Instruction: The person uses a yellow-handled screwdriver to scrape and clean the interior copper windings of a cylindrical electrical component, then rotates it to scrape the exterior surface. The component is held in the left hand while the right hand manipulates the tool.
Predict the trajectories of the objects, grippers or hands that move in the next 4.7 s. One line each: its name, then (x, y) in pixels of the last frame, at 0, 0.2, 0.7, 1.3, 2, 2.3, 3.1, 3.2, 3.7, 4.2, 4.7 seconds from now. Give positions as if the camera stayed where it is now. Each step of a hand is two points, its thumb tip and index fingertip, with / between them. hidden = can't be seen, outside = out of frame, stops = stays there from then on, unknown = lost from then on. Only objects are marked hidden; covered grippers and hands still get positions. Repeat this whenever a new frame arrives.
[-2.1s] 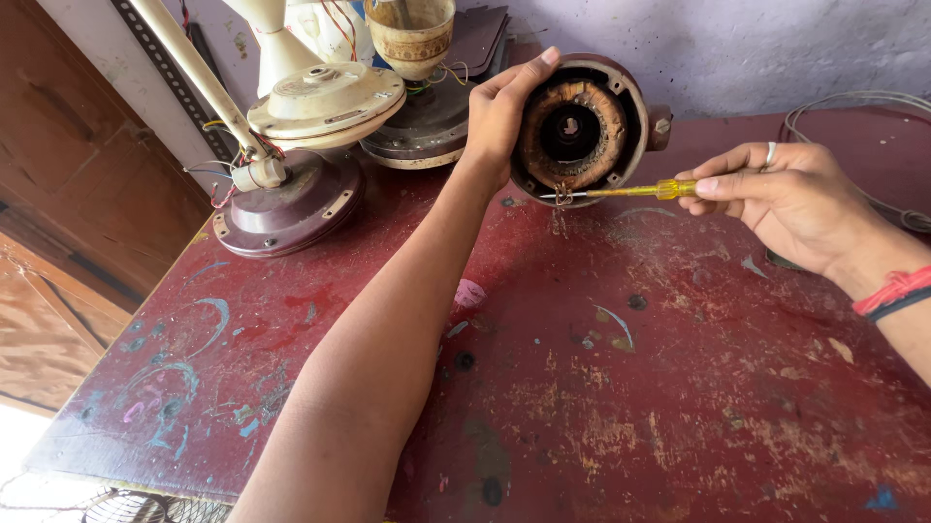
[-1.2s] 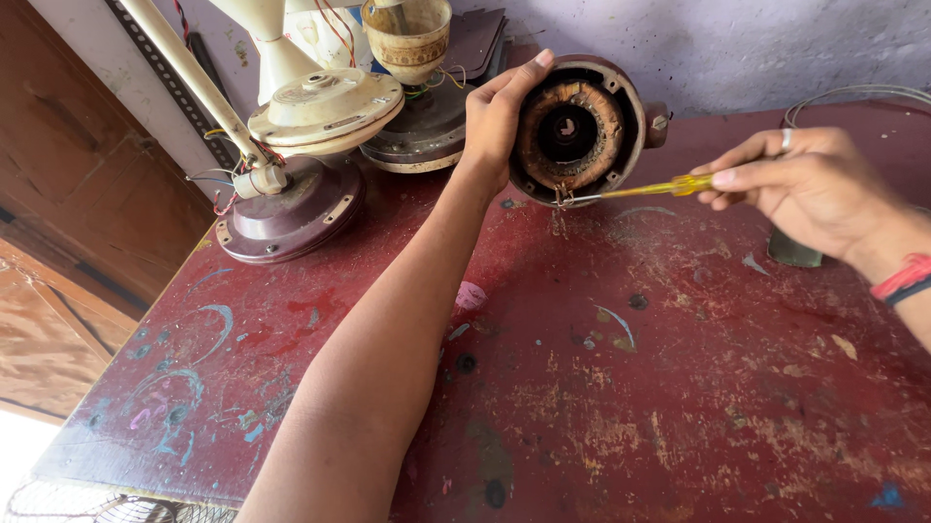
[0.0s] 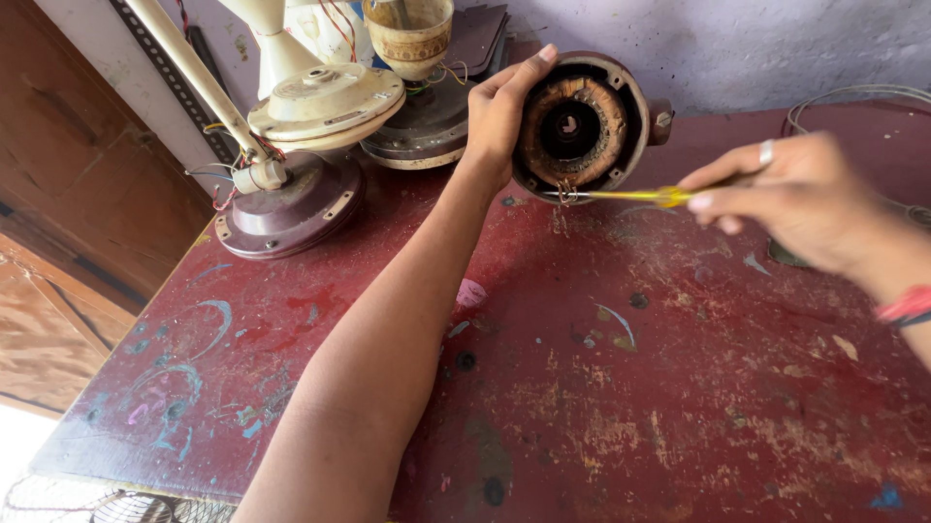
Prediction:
cylindrical motor housing with copper windings: (577, 128) (575, 129) (579, 128) (577, 129) (585, 127) (585, 126) (591, 128) (591, 128) (593, 129) (593, 131) (593, 141)
yellow-handled screwdriver: (672, 196) (666, 202) (672, 203) (657, 207) (640, 211) (618, 222) (616, 229) (604, 227) (618, 234) (618, 233) (624, 252)
left hand: (545, 56)/(555, 71) (541, 55)/(555, 68) (544, 54)/(557, 68) (544, 54)/(556, 68) (558, 52)/(567, 66) (555, 52)/(564, 64) (566, 55)/(576, 68) (567, 55)/(576, 66) (568, 54)/(577, 68) (571, 57)/(578, 71) (568, 73)/(575, 78)
right hand: (704, 205)/(691, 198) (695, 213)/(690, 206) (684, 214)/(679, 204) (671, 225)/(672, 213) (643, 232)/(629, 198) (615, 239)/(613, 205) (601, 231)/(601, 212) (592, 234)/(591, 212) (603, 226)/(604, 211) (605, 235)/(604, 219) (611, 251)/(612, 239)

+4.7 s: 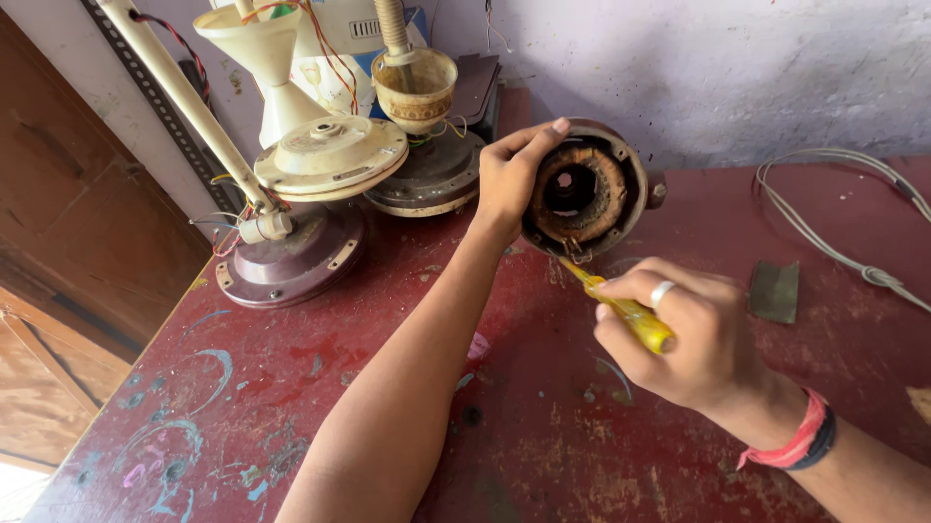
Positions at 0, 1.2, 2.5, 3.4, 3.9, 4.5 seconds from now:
yellow-handled screwdriver: (615, 302) (601, 299) (607, 300) (620, 304) (601, 291) (602, 291)

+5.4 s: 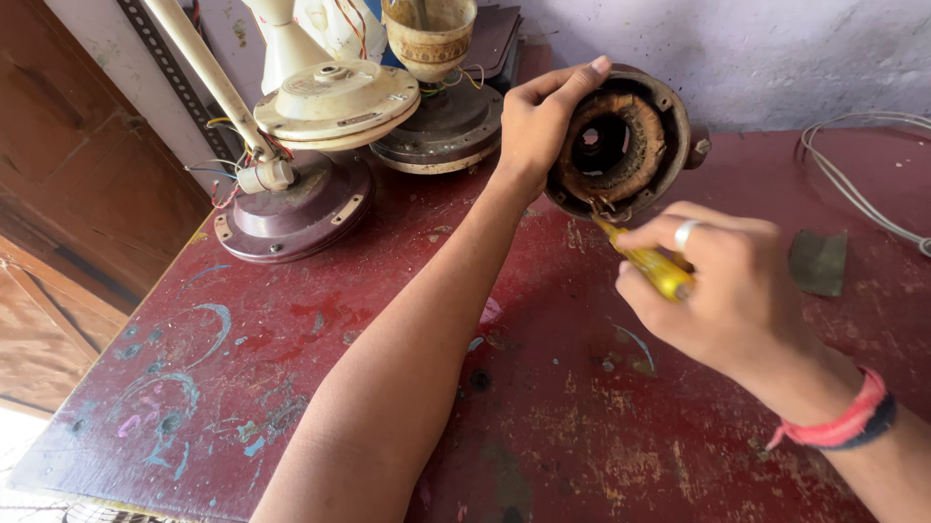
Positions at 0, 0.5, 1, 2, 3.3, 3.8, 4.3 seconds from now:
cylindrical motor housing with copper windings: (614, 142) (626, 146) (621, 145) (608, 144) (595, 151) (604, 146) (608, 143)
yellow-handled screwdriver: (640, 257) (649, 264) (640, 248) (643, 257) (616, 258) (636, 269) (626, 249)
left hand: (600, 66)/(602, 76) (624, 70)/(617, 77) (611, 65)/(607, 75) (593, 64)/(595, 77) (572, 91)/(564, 83) (584, 79)/(567, 77) (588, 78)/(570, 74)
right hand: (633, 264)/(633, 241) (640, 267)/(638, 247) (625, 260)/(622, 231) (632, 259)/(628, 241) (606, 271)/(601, 246) (619, 268)/(621, 253) (613, 270)/(617, 242)

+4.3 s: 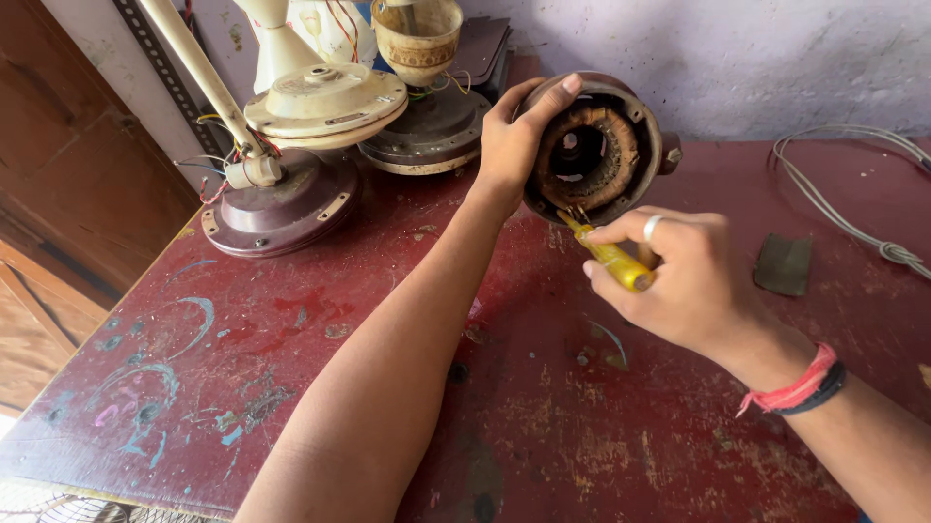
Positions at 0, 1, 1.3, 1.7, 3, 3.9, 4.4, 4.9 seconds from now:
yellow-handled screwdriver: (604, 250) (604, 250) (605, 256) (606, 265) (615, 254) (628, 268) (908, 119) (810, 231)
left hand: (570, 87)/(555, 84) (564, 83)/(549, 84) (564, 83)/(547, 85) (565, 86)/(554, 87) (554, 84)/(550, 90) (554, 79)/(534, 97) stops
right hand: (592, 271)/(596, 243) (583, 264)/(594, 242) (584, 264)/(590, 244) (593, 268)/(599, 253) (592, 262)/(602, 249) (609, 271)/(614, 274) (865, 109)/(885, 110) (800, 235)/(827, 221)

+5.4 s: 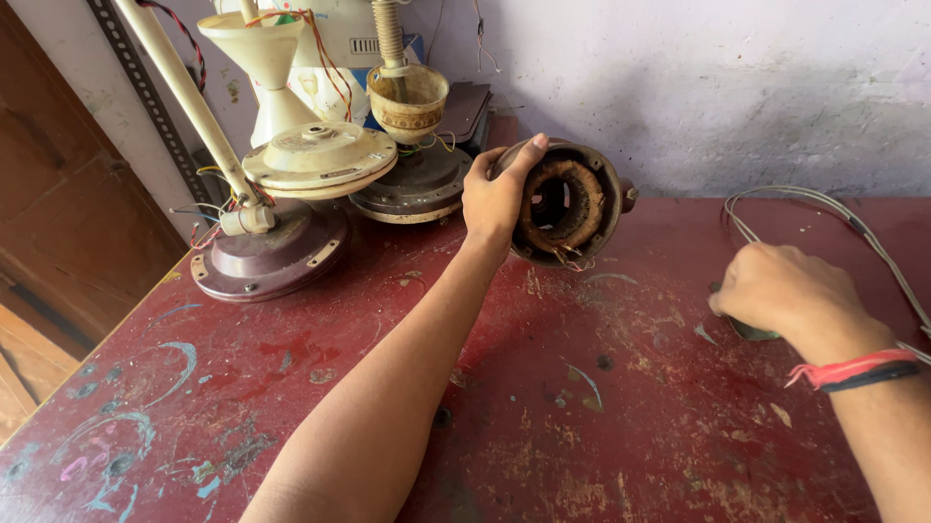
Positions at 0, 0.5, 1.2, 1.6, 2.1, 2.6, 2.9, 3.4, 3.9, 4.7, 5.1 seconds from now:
dark green piece of sandpaper: (745, 323) (719, 278) (607, 267) (587, 256) (586, 271) (583, 260) (570, 279) (570, 280) (580, 276) (583, 270) (580, 265)
right hand: (714, 306)/(729, 298) (709, 306)/(728, 296) (599, 289)/(607, 270) (604, 281)/(600, 264) (582, 297)/(586, 272) (591, 277)/(590, 269) (579, 288)/(573, 279) (564, 288)/(568, 281) (587, 278)/(585, 274) (606, 275)/(592, 267) (602, 264)/(587, 258)

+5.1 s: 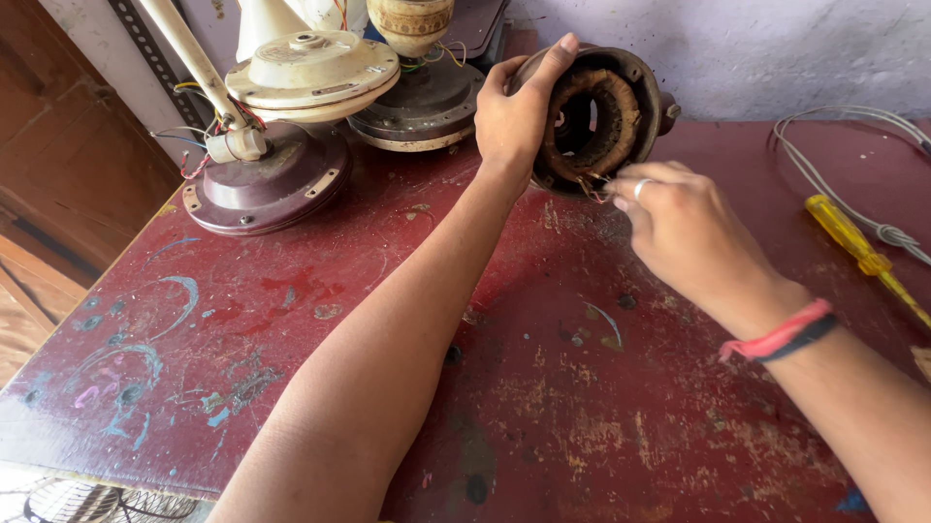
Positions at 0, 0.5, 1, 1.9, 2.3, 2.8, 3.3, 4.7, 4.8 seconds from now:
dark green piece of sandpaper: (608, 192) (601, 189) (602, 192) (639, 189) (630, 188) (617, 194) (636, 189) (605, 208) (589, 207)
right hand: (627, 197)/(611, 192) (630, 192)/(609, 189) (623, 188)/(602, 182) (630, 185)/(649, 178) (627, 186)/(646, 184) (627, 195)/(646, 193) (642, 192)/(636, 185) (620, 199)/(608, 201) (599, 209)/(595, 202)

